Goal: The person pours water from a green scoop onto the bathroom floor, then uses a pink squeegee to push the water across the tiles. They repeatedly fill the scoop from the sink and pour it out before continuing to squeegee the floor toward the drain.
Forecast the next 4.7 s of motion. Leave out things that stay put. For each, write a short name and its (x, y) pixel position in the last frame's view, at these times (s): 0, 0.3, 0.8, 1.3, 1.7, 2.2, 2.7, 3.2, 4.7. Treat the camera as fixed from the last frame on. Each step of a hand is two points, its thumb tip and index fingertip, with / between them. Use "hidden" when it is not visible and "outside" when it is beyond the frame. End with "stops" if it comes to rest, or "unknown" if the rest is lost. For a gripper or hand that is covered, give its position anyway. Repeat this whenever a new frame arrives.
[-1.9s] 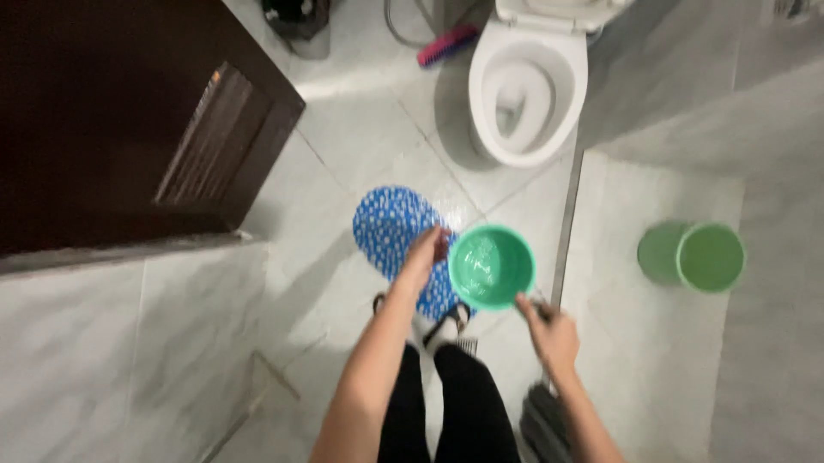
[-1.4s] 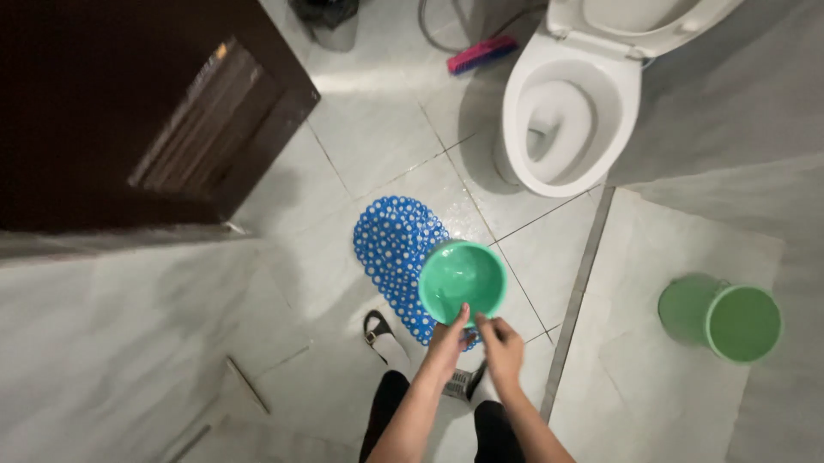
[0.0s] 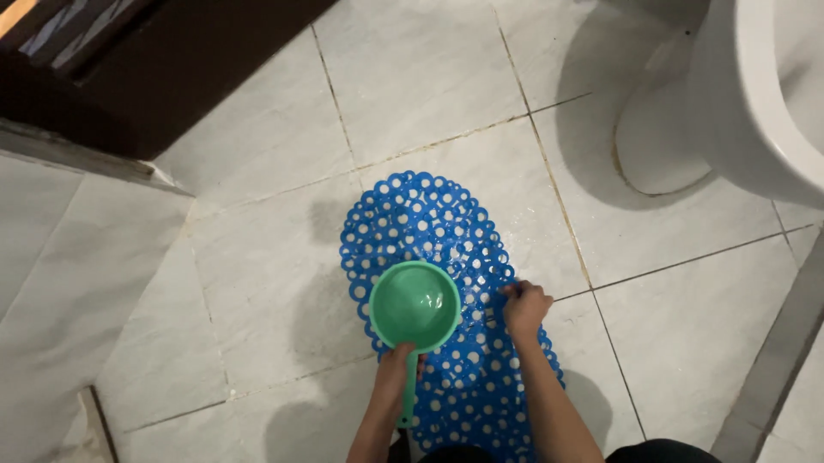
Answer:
green plastic scoop: (415, 311) (418, 314) (408, 425) outside hidden hidden hidden hidden hidden
blue perforated bath mat: (461, 315) (470, 290) (622, 371) outside hidden hidden hidden hidden hidden
left hand: (410, 343)/(425, 356) (411, 349)/(426, 364) outside outside unknown
right hand: (512, 289)/(509, 294) (507, 304)/(515, 300) outside unknown

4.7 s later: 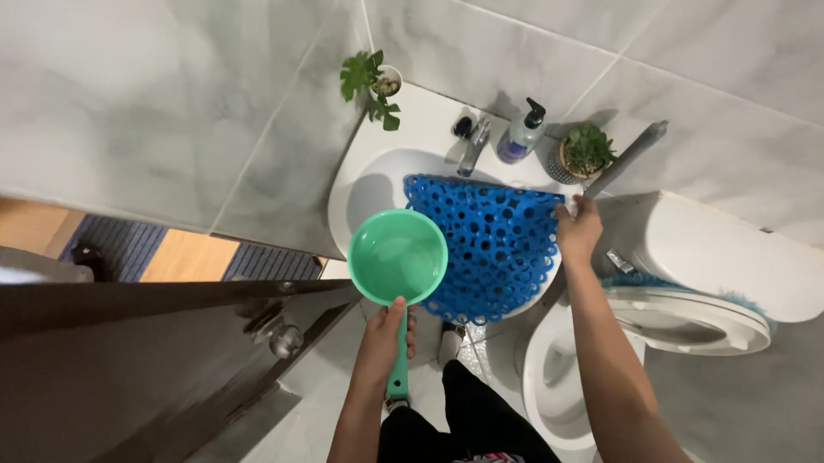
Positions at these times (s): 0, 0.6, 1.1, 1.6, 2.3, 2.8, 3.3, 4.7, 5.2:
green plastic scoop: (398, 262) (406, 357) (424, 446) outside outside outside outside outside outside
blue perforated bath mat: (489, 247) (581, 139) stops
left hand: (398, 300)/(413, 310) (403, 394)/(420, 410) outside outside outside outside outside outside outside
right hand: (560, 208)/(576, 199) (461, 373)/(441, 401) outside outside outside outside outside outside outside

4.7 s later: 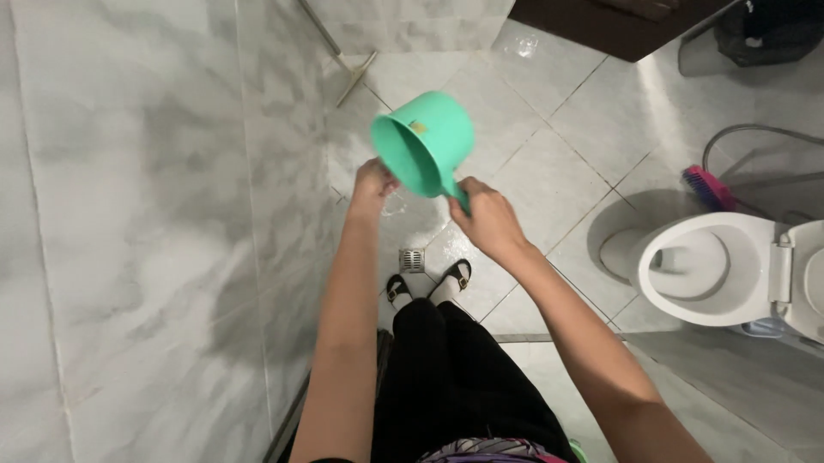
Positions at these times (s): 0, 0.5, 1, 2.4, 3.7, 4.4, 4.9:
green plastic scoop: (424, 144) (403, 150) (512, 166) outside outside outside outside
left hand: (385, 161)/(393, 163) (381, 175)/(383, 175) (471, 174)/(472, 173) outside outside outside outside
right hand: (452, 205)/(460, 194) (443, 213)/(451, 200) (527, 251)/(540, 237) outside outside outside outside

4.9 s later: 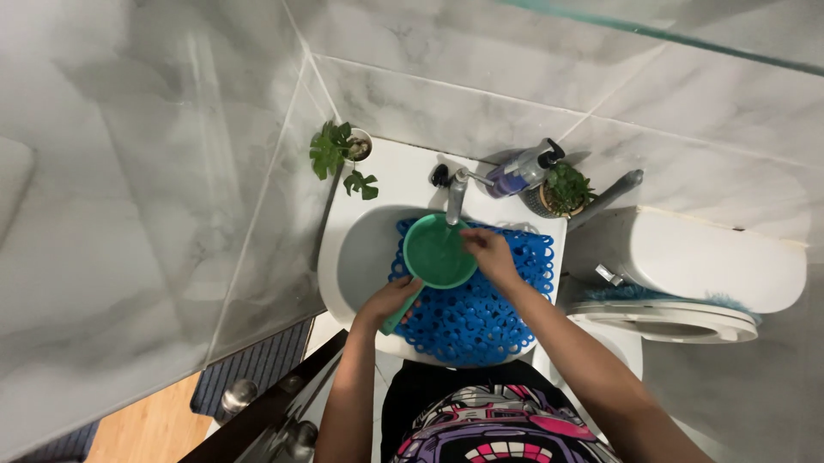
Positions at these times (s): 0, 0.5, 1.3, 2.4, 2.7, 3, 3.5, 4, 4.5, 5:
green plastic scoop: (439, 253) (433, 251) (441, 251) (447, 247) (442, 247) (449, 269) (555, 422) outside outside outside
chrome faucet lever: (466, 179) (466, 179) (466, 179) (469, 182) (465, 184) (467, 211) stops
left hand: (421, 280)/(417, 285) (423, 271)/(416, 279) (426, 270)/(410, 275) (425, 265)/(412, 276) (430, 266)/(418, 279) (440, 302)/(421, 319) outside/(501, 436) outside outside outside
right hand: (464, 246)/(458, 235) (443, 233)/(441, 224) (456, 239)/(451, 238) (481, 205)/(486, 178) (468, 216)/(468, 188) (481, 263)/(474, 254) (517, 392)/(517, 391) outside outside outside

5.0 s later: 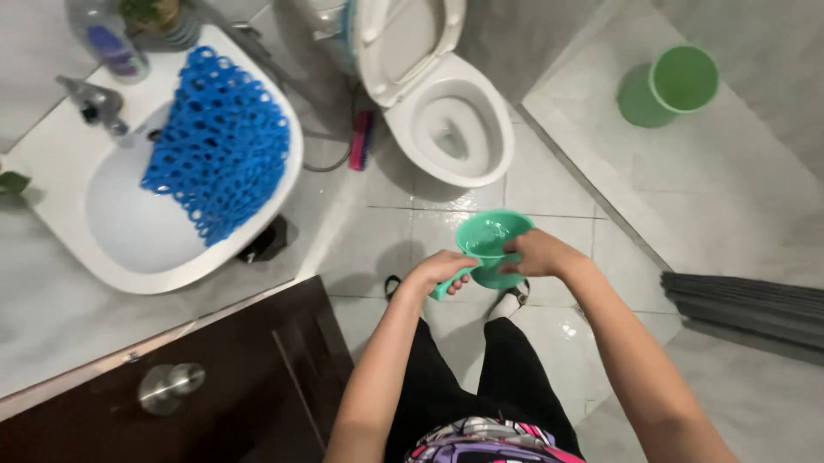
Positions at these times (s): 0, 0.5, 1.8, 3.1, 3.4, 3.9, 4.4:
green plastic scoop: (493, 248) (610, 229) (661, 155) (739, 248) (711, 314) (625, 461) (512, 385)
left hand: (475, 261)/(472, 266) (612, 244)/(598, 250) (681, 159)/(663, 170) (757, 273)/(742, 275) (732, 356)/(727, 353) outside (557, 456)/(549, 440)
right hand: (503, 271)/(510, 263) (644, 250)/(649, 246) (725, 152)/(724, 146) (769, 252)/(775, 241) (707, 326)/(700, 311) outside (557, 428)/(546, 410)

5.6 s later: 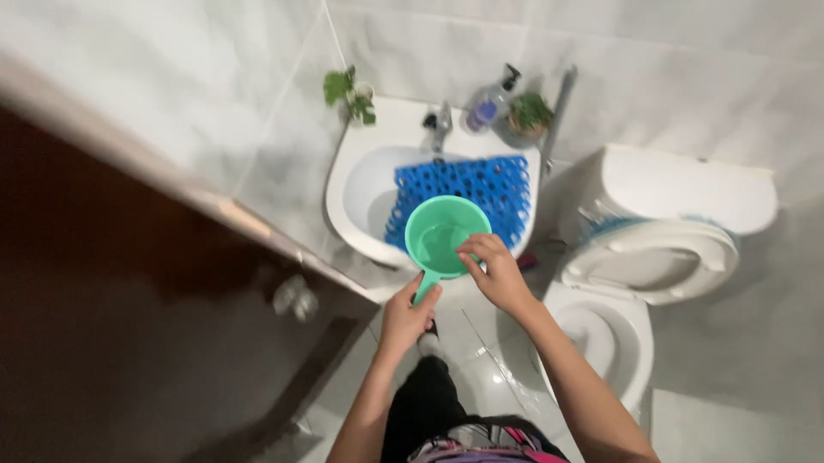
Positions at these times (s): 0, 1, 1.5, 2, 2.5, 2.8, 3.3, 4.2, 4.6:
green plastic scoop: (447, 238) (401, 182) stops
pink long-handled squeegee brush: (527, 261) (540, 208) (560, 130) (570, 178) (506, 272) (516, 299) (527, 260) (507, 280) (499, 291)
left hand: (437, 287)/(423, 278) (500, 154)/(500, 146) (532, 139)/(535, 137) (570, 260)/(598, 232) (546, 390)/(534, 381) (531, 431)/(528, 428) (499, 379)/(501, 382) (498, 426)/(503, 429) (495, 425)/(498, 428)
right hand: (461, 258)/(458, 254) (522, 111)/(524, 103) (557, 86)/(571, 68) (585, 219)/(596, 204) (577, 446)/(579, 422) outside outside/(528, 434) outside outside

